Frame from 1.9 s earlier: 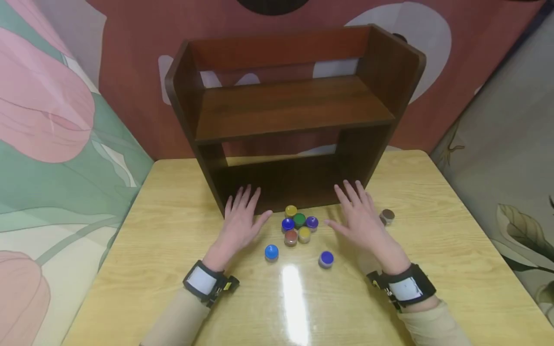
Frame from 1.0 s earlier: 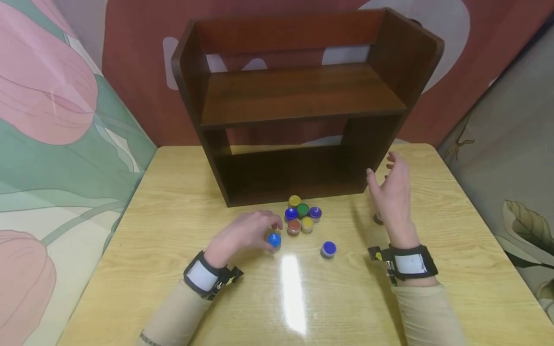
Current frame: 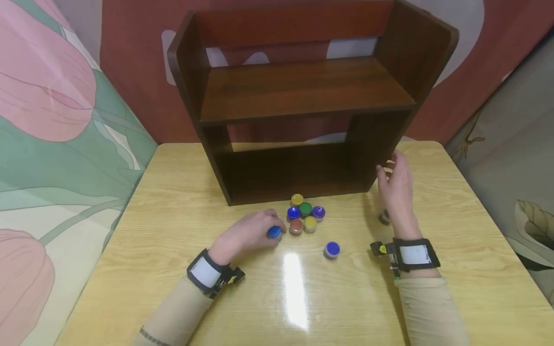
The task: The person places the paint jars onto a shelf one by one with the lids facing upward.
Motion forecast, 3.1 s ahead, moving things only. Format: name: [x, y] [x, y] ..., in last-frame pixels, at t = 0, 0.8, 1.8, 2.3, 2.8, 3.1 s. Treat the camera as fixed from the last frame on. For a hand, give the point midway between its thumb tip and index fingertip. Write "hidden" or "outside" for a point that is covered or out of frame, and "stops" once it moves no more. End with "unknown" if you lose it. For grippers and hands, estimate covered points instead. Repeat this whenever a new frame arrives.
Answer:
light blue paint jar: [274, 233] [274, 219] [272, 203] [270, 196] [266, 188] [267, 188]
left hand: [284, 237] [283, 222] [280, 203] [276, 196] [272, 190] [273, 188]

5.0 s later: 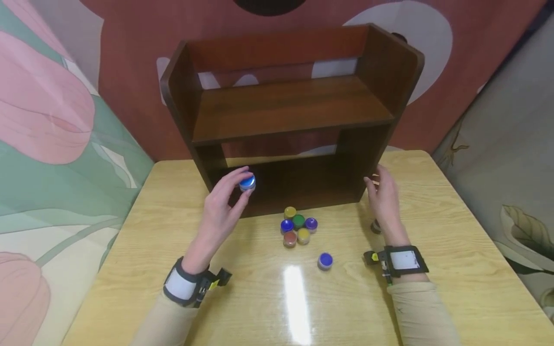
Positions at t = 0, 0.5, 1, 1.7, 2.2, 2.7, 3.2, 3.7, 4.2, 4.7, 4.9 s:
light blue paint jar: [247, 183] [243, 179] [242, 169] [237, 153] [235, 145] [232, 139] [227, 132] [223, 125] [223, 120] [219, 117] [219, 117]
left hand: [254, 183] [249, 179] [248, 171] [244, 154] [241, 147] [238, 139] [235, 132] [230, 124] [229, 120] [226, 115] [225, 114]

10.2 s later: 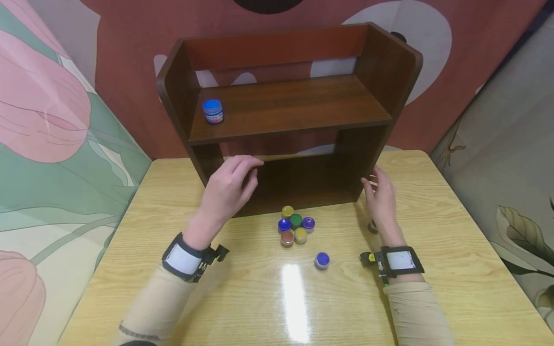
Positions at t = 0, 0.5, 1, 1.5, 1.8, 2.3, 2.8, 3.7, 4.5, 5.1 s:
left hand: [261, 167] [283, 206] [292, 229] [292, 238] stops

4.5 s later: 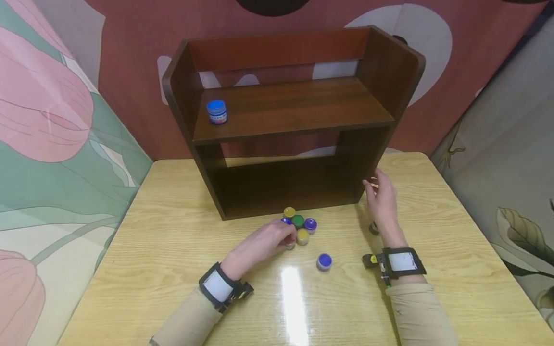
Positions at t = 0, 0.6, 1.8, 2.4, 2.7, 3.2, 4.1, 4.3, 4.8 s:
reddish-brown paint jar: [289, 240] [290, 237] [288, 222] [287, 219] [285, 215] [282, 205] [282, 190] [281, 186] [279, 178]
left hand: [296, 244] [295, 241] [294, 225] [293, 221] [290, 217] [288, 208] [286, 192] [285, 188] [284, 180]

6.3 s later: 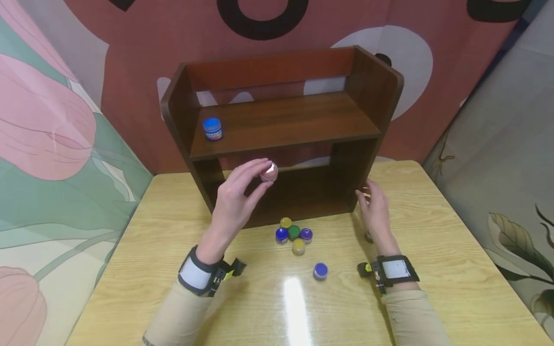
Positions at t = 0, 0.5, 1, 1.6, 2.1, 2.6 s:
reddish-brown paint jar: [268, 172] [263, 158] [255, 146] [253, 137] [250, 130] [248, 126]
left hand: [273, 174] [267, 159] [260, 146] [258, 136] [257, 130] [255, 125]

